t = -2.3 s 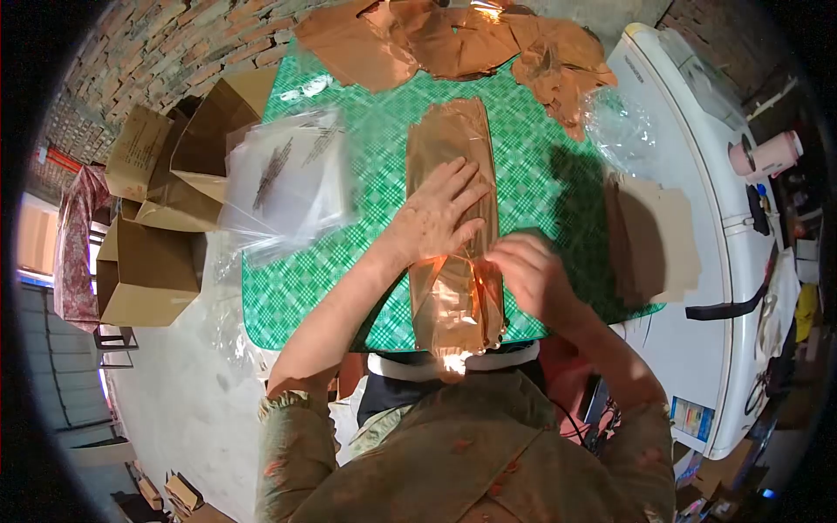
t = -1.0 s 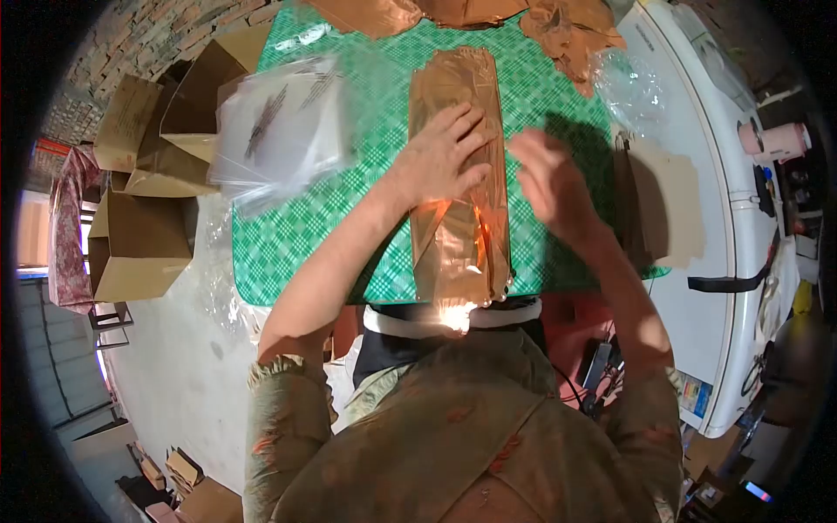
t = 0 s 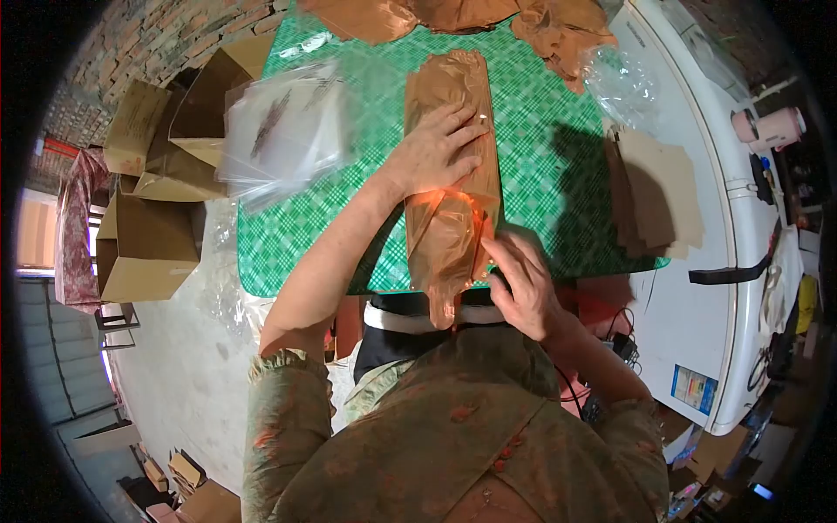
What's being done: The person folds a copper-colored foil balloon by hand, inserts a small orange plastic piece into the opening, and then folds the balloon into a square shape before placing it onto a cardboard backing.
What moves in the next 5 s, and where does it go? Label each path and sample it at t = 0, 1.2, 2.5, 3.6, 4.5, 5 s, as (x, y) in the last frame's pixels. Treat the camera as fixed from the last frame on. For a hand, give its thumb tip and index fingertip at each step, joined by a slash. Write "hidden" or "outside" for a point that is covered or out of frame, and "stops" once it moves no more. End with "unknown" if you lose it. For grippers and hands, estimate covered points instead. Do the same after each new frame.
copper foil balloon: (452, 178) (456, 199) (456, 218) stops
left hand: (476, 161)/(486, 125) (477, 186)/(488, 152) (458, 201)/(465, 159) (409, 218)/(412, 194) (418, 219)/(443, 190) (416, 219)/(442, 191)
right hand: (494, 275)/(487, 237) (493, 234)/(477, 220) (484, 268)/(467, 242) (482, 261)/(459, 230) (481, 266)/(457, 235) (483, 266)/(453, 235)

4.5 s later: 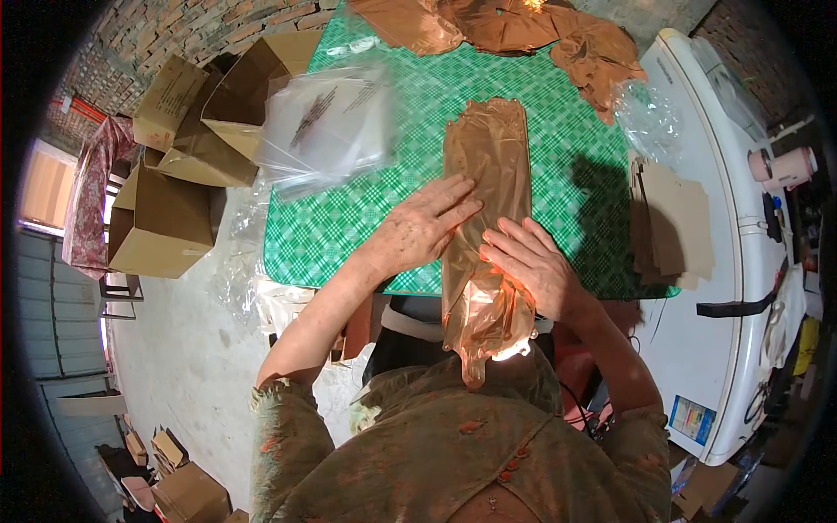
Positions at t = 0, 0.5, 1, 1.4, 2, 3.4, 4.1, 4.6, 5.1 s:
copper foil balloon: (488, 229) (488, 229) (488, 227) (487, 226) (491, 161) (490, 147) stops
left hand: (452, 226)/(479, 201) (449, 227)/(478, 203) (490, 194)/(509, 162) (496, 204)/(512, 169) (492, 203)/(511, 170) (449, 207)/(445, 195) (450, 189)/(441, 193) (448, 193)/(438, 192) (445, 196)/(436, 193)
right hand: (507, 278)/(488, 246) (508, 278)/(484, 246) (506, 280)/(485, 247) (502, 292)/(484, 247) (514, 183)/(500, 181) (508, 147)/(503, 158) (508, 146)/(501, 149) (501, 141)/(492, 147) (500, 135)/(496, 151)

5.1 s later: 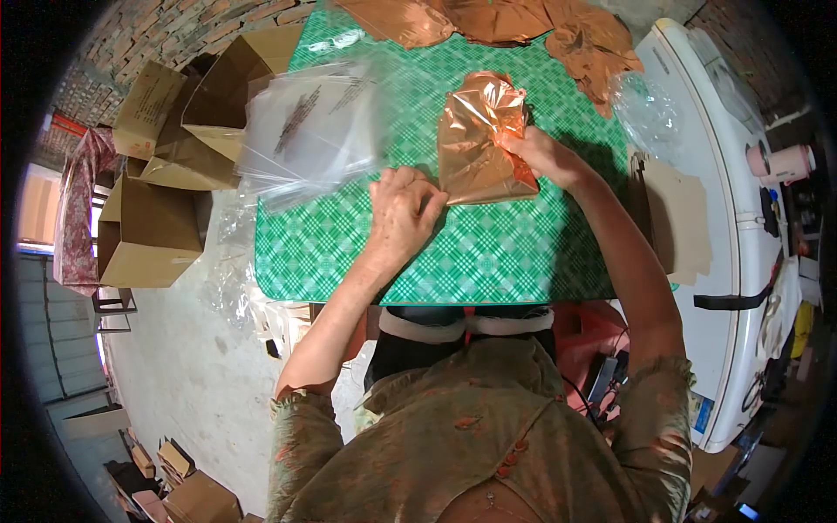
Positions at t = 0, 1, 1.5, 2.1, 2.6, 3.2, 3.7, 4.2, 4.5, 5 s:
copper foil balloon: (485, 141) (487, 141) (486, 143) (488, 144) (490, 149) (492, 149) (494, 149) (491, 171) stops
left hand: (442, 201)/(433, 197) (488, 201)/(494, 152) (486, 196)/(492, 153) (486, 195)/(490, 153) (437, 202)/(428, 165) (448, 207)/(439, 204) (449, 205)/(438, 203) (444, 229)/(431, 226) (444, 228)/(431, 225) (484, 221)/(485, 172)
right hand: (498, 134)/(493, 149) (495, 137)/(491, 143) (506, 134)/(499, 143) (523, 203)/(525, 193) (527, 203)/(527, 202) (532, 196)/(532, 206) (532, 198)/(528, 210) (526, 227)/(527, 235) stops

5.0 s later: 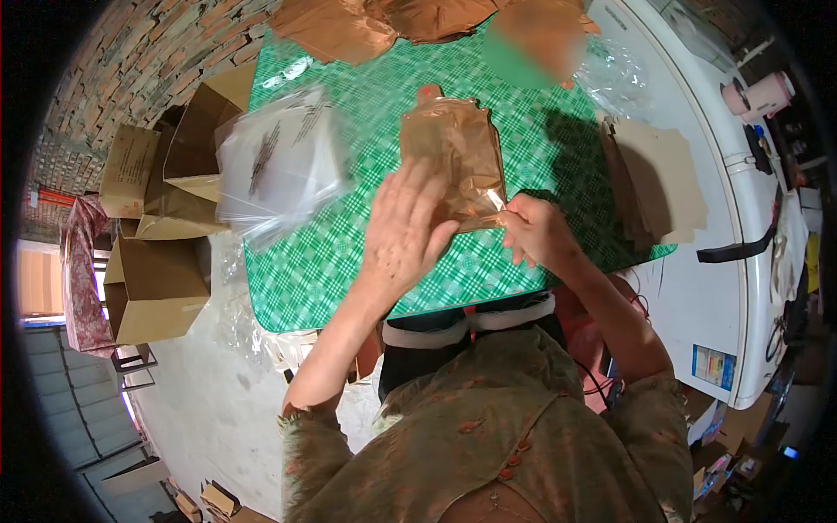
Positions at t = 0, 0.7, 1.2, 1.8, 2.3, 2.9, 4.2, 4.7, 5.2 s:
left hand: (453, 222)/(442, 174) (481, 225)/(482, 168) (481, 214)/(480, 159) (468, 183)/(468, 137) (473, 184)/(474, 141) (475, 190)/(473, 140) (474, 191)/(479, 150) stops
right hand: (501, 215)/(503, 225) (501, 216)/(504, 227) (515, 173)/(509, 150) (502, 182)/(494, 150) (498, 186)/(483, 161) (495, 183)/(487, 156) (505, 205)/(491, 182) (508, 208)/(497, 187) (512, 228)/(513, 206)

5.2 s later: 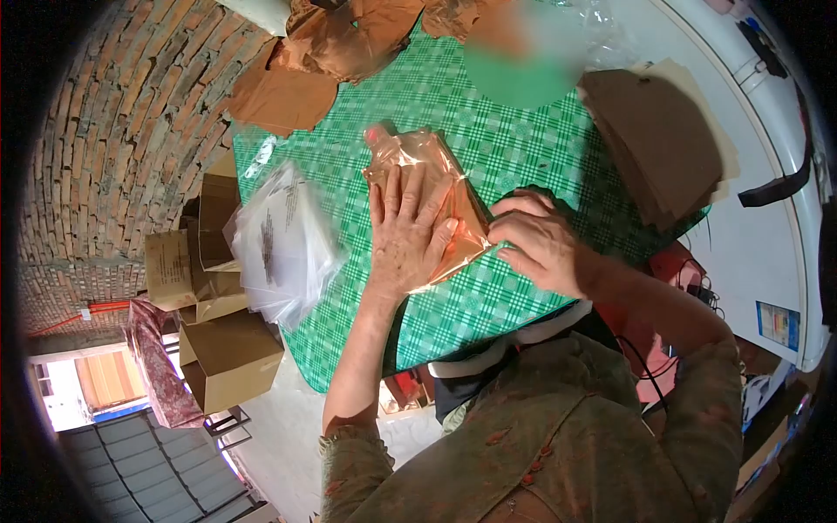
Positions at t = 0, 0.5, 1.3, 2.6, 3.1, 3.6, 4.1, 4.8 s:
copper foil balloon: (426, 205) (423, 208) (419, 211) (422, 207) (417, 214) (410, 220) (419, 209) (417, 209)
left hand: (453, 223)/(447, 177) (454, 221)/(445, 176) (455, 223)/(445, 179) (455, 224)/(441, 178) (442, 222)/(427, 175) (372, 232)/(357, 204) (432, 312)/(412, 280) (420, 235)/(394, 197)
right hand: (502, 258)/(494, 236) (489, 234)/(490, 225) (489, 274)/(478, 251) (448, 165)/(438, 147) (413, 210)/(414, 161) (409, 212)/(409, 164) (415, 217)/(411, 176) (420, 208)/(414, 167)

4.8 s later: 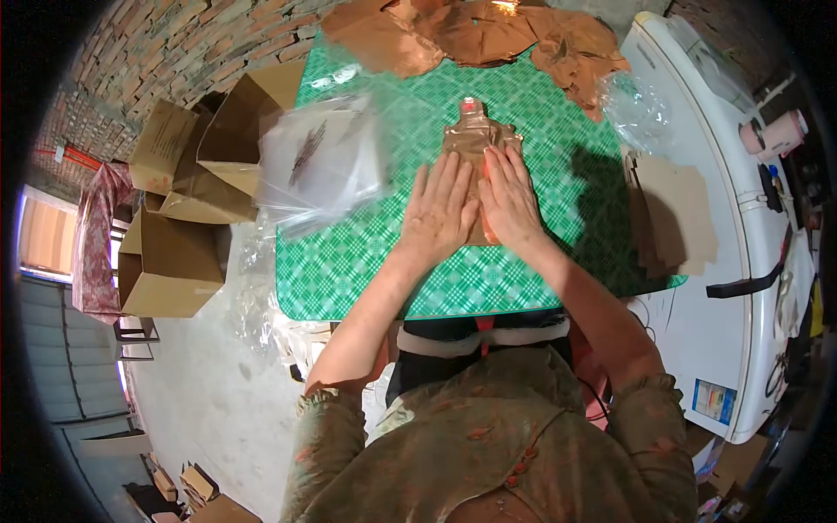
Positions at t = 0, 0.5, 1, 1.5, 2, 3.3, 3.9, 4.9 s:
copper foil balloon: (479, 182) (481, 182) (486, 182) (485, 181) (488, 184) (494, 279) (492, 285) (492, 253)
right hand: (483, 182)/(491, 150) (486, 180)/(490, 155) (464, 175)/(450, 147) (494, 121)/(498, 92) (503, 136)/(522, 131) (536, 302)/(528, 286) (537, 310)/(527, 291) (534, 293)/(525, 271)

